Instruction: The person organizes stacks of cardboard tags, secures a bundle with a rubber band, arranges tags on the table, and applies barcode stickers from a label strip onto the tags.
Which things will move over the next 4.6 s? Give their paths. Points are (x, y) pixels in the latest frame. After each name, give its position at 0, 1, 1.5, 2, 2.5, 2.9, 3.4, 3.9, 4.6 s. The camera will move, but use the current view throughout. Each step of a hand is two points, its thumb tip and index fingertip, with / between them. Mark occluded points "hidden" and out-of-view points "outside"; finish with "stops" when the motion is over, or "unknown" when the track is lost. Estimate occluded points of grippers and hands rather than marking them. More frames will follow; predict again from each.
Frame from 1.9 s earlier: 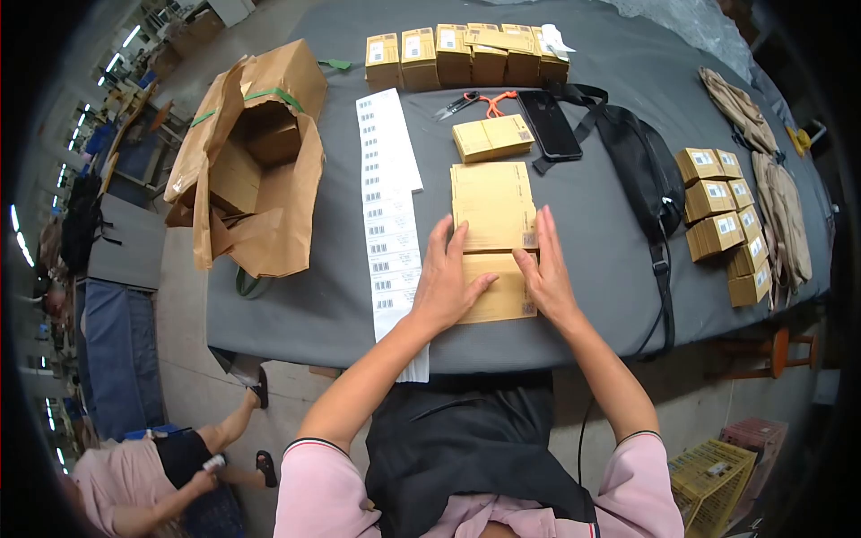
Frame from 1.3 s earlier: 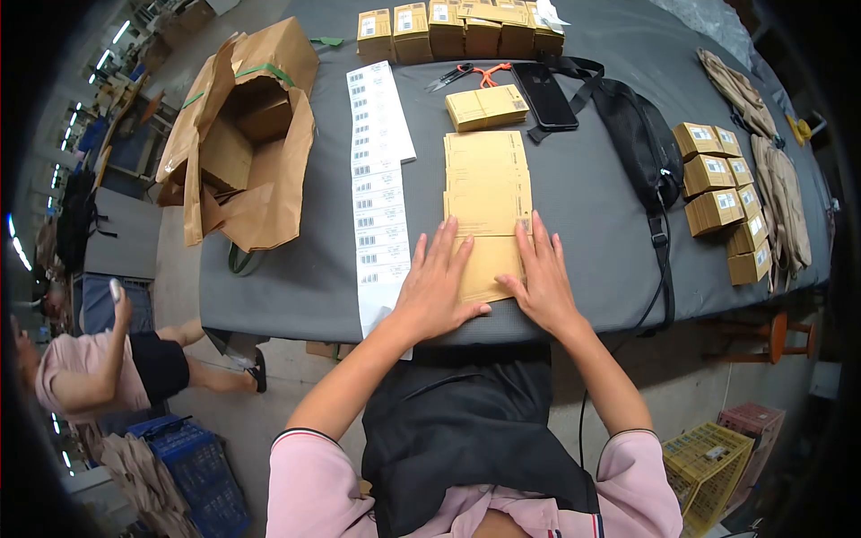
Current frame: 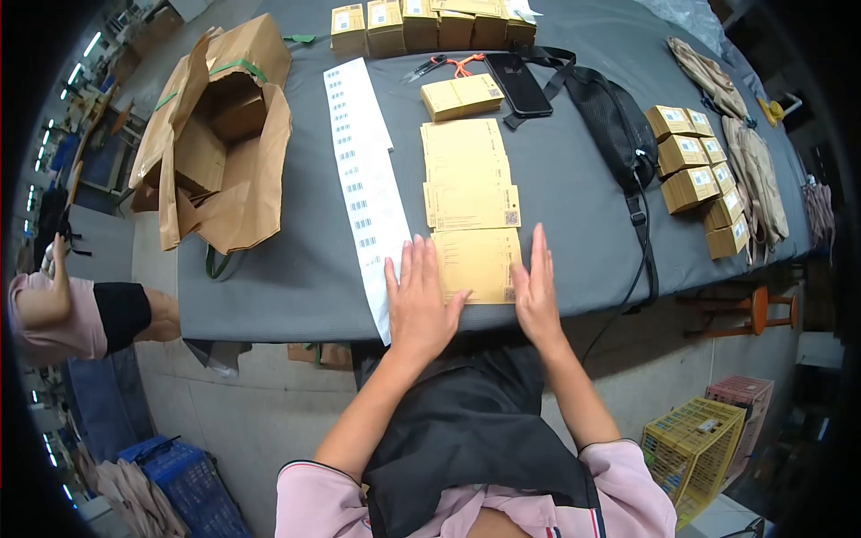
white barcode label strip: (370, 195) (357, 214) (326, 221) (337, 218) (351, 215) (381, 225) (378, 227) (378, 224) (361, 213)
white barcode sticker: hidden hidden hidden hidden hidden (415, 315) (410, 331) (409, 336) (487, 289)
left hand: (461, 290)/(426, 243) (377, 300)/(347, 265) (370, 300)/(365, 265) (373, 319)/(360, 280) (386, 328)/(376, 296) (401, 325)/(406, 303) (409, 318)/(400, 294) (405, 316)/(363, 270) (390, 297)/(388, 279)
right hand: (514, 265)/(540, 227) (405, 361)/(387, 328) (414, 355)/(402, 357) (409, 356)/(404, 328) (445, 359)/(440, 336) (436, 320)/(433, 317) (431, 330)/(437, 305) (442, 336)/(432, 324) (512, 283)/(515, 285)

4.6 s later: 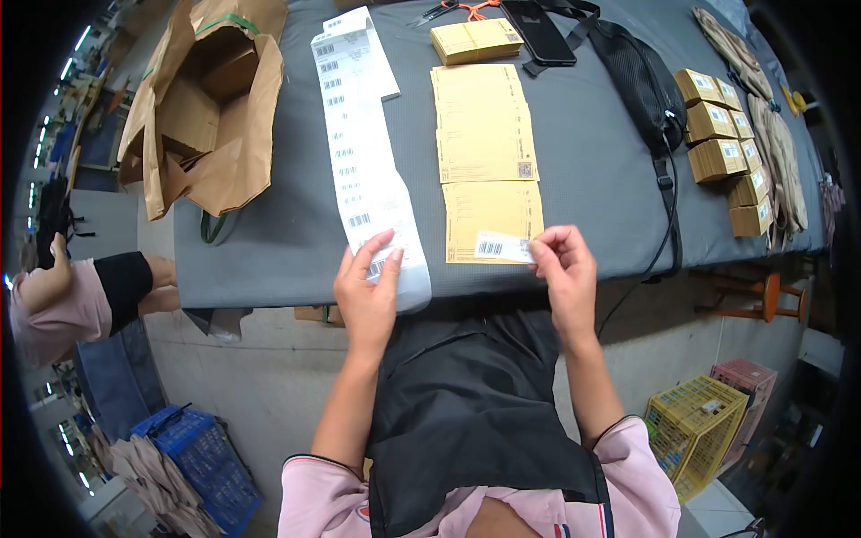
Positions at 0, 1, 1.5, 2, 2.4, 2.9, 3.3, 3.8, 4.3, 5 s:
tan cardboard tag: (494, 243) (494, 243) (494, 243) (494, 243) (494, 243) (494, 243) (494, 243) (494, 244) (491, 238) (599, 171)
white barcode sticker: (504, 247) (493, 238) (488, 234) (487, 234) (488, 234) (490, 233) (491, 232) (489, 233) (485, 234) (598, 164)
left hand: (396, 255)/(393, 235) (419, 258)/(450, 233) unknown

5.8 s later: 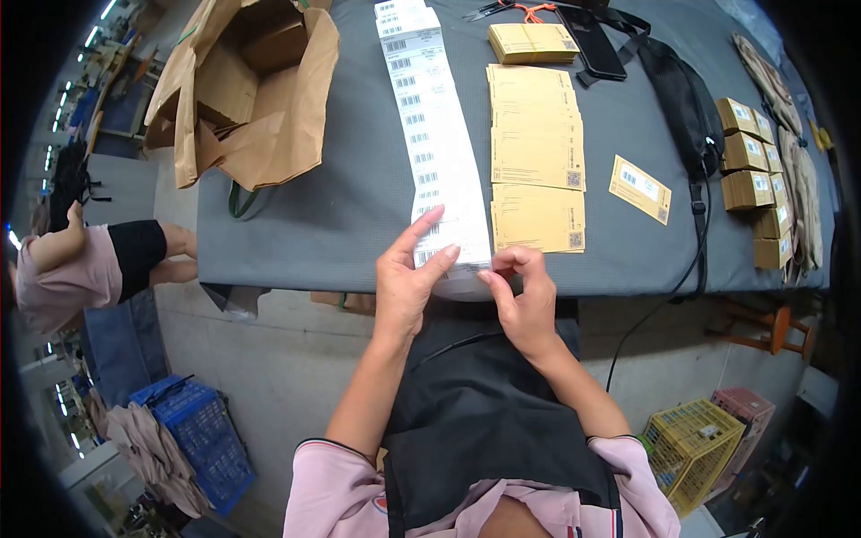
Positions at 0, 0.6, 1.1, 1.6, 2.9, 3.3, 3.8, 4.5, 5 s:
white barcode label strip: (440, 155) (427, 149) (421, 152) (437, 139) stops
white barcode sticker: (455, 266) (456, 271) (520, 275) (539, 237) (530, 230) (531, 229) (531, 227) (532, 227) (525, 242)
left hand: (451, 243)/(439, 205) (456, 246)/(461, 227) (452, 253)/(448, 219) (498, 264)/(497, 235) unknown
right hand: (485, 272)/(501, 259) (497, 279)/(489, 264) (547, 271)/(553, 268) (559, 230)/(562, 234) (551, 227)/(555, 232) (550, 228)/(554, 231) (559, 239)/(579, 219) (520, 289)/(543, 238) (554, 238)/(578, 202)

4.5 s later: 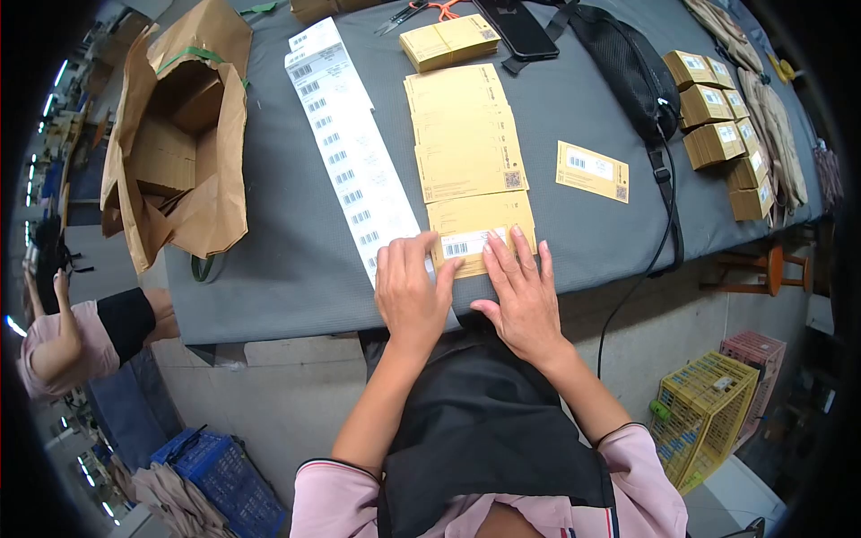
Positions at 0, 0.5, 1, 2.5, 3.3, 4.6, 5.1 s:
white barcode label strip: (359, 172) (359, 172) (356, 171) (333, 185) (348, 189) (355, 182) (362, 167)
tan cardboard tag: (484, 252) (477, 257) (598, 168) (601, 161) stops
white barcode sticker: (474, 242) (469, 259) (596, 161) (598, 154) stops
white barcode sticker: hidden hidden hidden (393, 288) (392, 289) (497, 238) (490, 221)
left hand: (449, 263)/(435, 240) (430, 265)/(424, 257) (384, 262)/(348, 228) (357, 275)/(336, 233) (372, 265)/(353, 232) (393, 269)/(379, 238) (432, 272)/(452, 238)
right hand: (475, 306)/(488, 250) (496, 251)/(516, 207) (623, 160)/(632, 143) (408, 290)/(419, 265) (413, 297)/(419, 250) (522, 235)/(522, 236) (511, 210)/(512, 213)

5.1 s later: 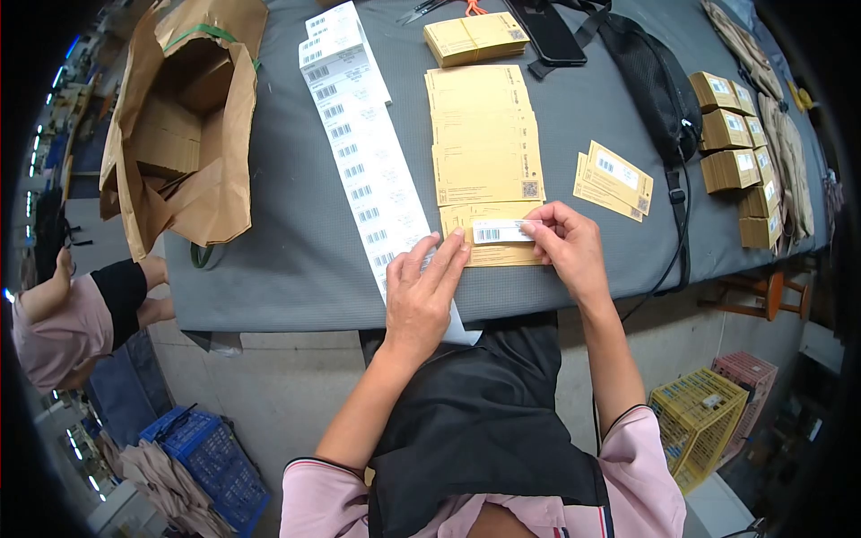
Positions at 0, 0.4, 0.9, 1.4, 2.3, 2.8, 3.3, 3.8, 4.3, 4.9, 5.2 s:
tan cardboard tag: (511, 242) (511, 242) (511, 242) (511, 242) (511, 242) (511, 242) (511, 242) (511, 244) (512, 245) (623, 188) (620, 169)
white barcode sticker: (504, 231) (504, 231) (503, 231) (501, 229) (504, 229) (509, 233) (509, 233) (503, 234) (503, 238) (620, 178) (619, 159)
left hand: (440, 278)/(464, 246) (439, 279)/(464, 246) (441, 279)/(463, 245) (469, 280)/(476, 244) (465, 278)/(476, 246) (465, 278)/(478, 246) (464, 278)/(479, 247) (472, 277)/(476, 249) (475, 260)/(461, 228) (460, 266)/(467, 243) (483, 296)/(491, 266)
right hand: (526, 222)/(527, 225) (523, 223)/(525, 225) (522, 224)/(524, 224) (520, 224)/(528, 224) (526, 220)/(538, 213) (557, 249)/(577, 227) (520, 286)/(538, 241) (540, 257)/(561, 216) (541, 263)/(559, 219) (663, 179)/(653, 179) (585, 235)/(598, 201)

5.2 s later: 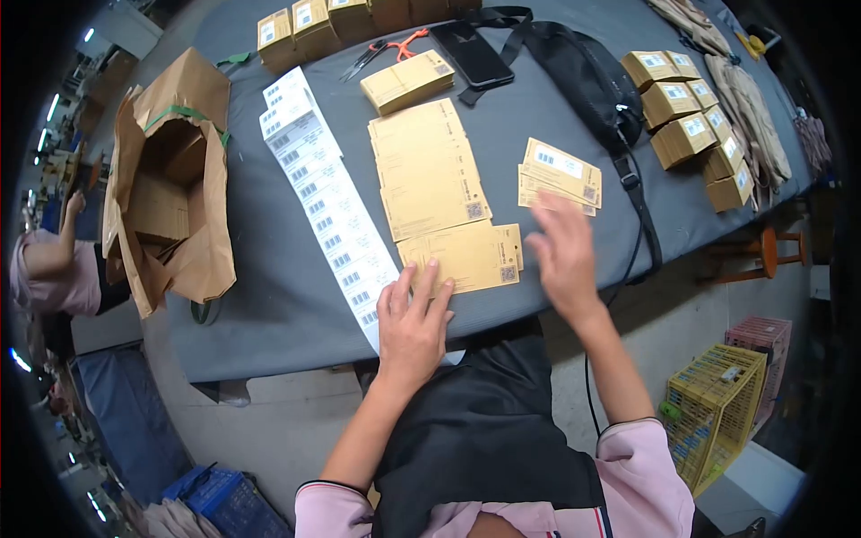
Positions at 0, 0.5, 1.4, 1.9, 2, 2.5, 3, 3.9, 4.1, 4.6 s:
white barcode label strip: (334, 211) (337, 233) (297, 249) (298, 252) (303, 253) (294, 252) (307, 254) (317, 255) (319, 249) (304, 243)
fanned batch of cardboard tags: (459, 258) (448, 266) stops
white barcode sticker: hidden hidden hidden (363, 333) (366, 334) (366, 333) (366, 333) (370, 334) (371, 338) (384, 357)
left hand: (446, 315)/(447, 287) (361, 297)/(321, 268) (332, 298)/(289, 267) (325, 314)/(316, 282) (330, 315)/(327, 287) (337, 313)/(330, 297) (352, 310)/(315, 278) (366, 322)/(368, 302) (363, 317)/(367, 301) (346, 309)/(358, 297)
right hand: (531, 241)/(536, 205) (463, 291)/(466, 243) (386, 350)/(372, 311) (379, 336)/(383, 298) (378, 335)/(379, 299) (370, 336)/(375, 294) (379, 339)/(375, 295) (395, 340)/(389, 325) (398, 339)/(389, 328) (413, 356)/(415, 351)

